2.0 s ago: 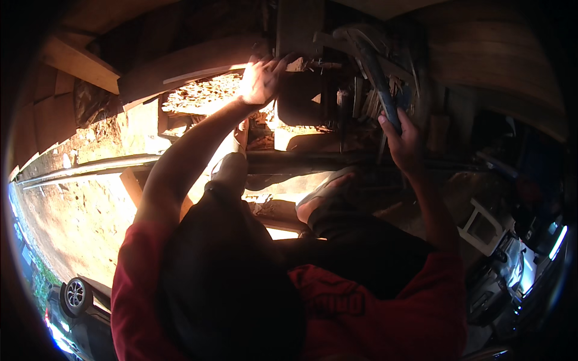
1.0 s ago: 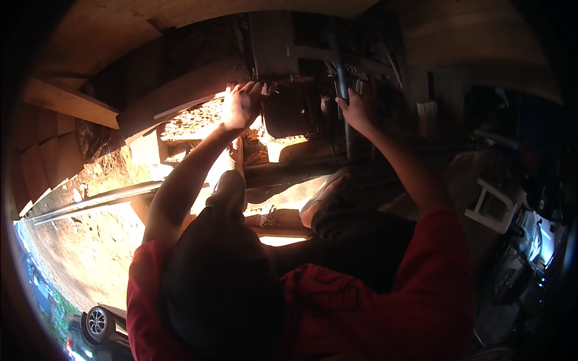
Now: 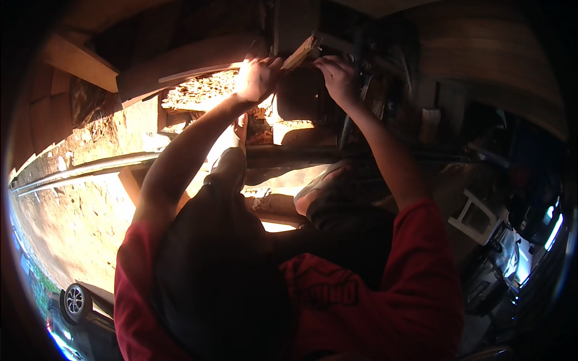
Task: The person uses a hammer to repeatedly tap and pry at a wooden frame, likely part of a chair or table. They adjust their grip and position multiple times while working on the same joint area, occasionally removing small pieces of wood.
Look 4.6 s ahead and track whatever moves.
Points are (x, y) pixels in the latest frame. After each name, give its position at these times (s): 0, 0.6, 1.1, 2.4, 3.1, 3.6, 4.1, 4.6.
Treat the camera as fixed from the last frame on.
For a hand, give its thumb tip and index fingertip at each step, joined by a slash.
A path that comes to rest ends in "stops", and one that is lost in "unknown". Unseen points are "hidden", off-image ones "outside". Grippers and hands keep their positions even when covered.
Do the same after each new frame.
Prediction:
hammer with blue-grey handle: (358, 56) (358, 56) (358, 56) (366, 90) (348, 89) (354, 92) (365, 97) (359, 100)
narrow wooden strip: (297, 56) (297, 58) (289, 56) (292, 61) (293, 56) (300, 55) (287, 26) (282, 32)
left hand: (285, 72)/(277, 66) (287, 71)/(278, 65) (285, 72)/(277, 68) (282, 71)/(277, 63) (283, 73)/(278, 66) (283, 71)/(280, 62) (280, 68)/(278, 59) (188, 121)/(190, 108)
right hand: (318, 66)/(317, 62) (315, 65)/(315, 61) (312, 66)/(312, 64) (370, 119)/(372, 108) (354, 116)/(356, 103) (360, 119)/(364, 108) (362, 119)/(371, 105) (379, 93)/(379, 82)

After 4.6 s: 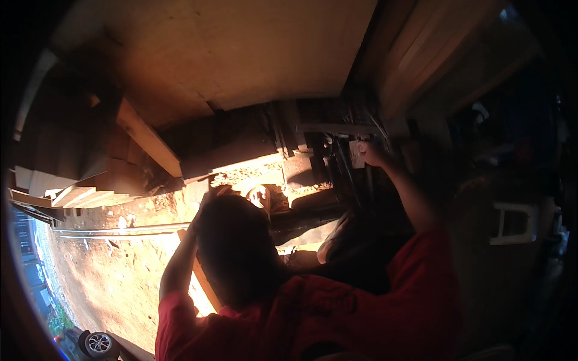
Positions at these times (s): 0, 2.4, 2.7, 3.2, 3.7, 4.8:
left hand: (228, 191)/(229, 185) (213, 40)/(211, 29) (262, 118)/(260, 107) (263, 126)/(261, 117) (257, 126)/(255, 119) (252, 124)/(249, 118)

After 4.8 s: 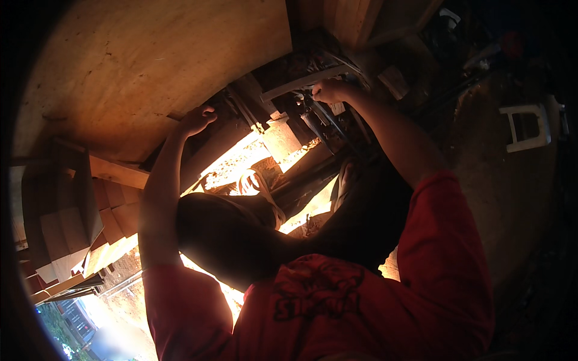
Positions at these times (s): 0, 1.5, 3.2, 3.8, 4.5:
right hand: (312, 101)/(315, 96) (312, 102)/(315, 97) (283, 116)/(285, 115) (248, 104)/(250, 100) (274, 70)/(273, 68)

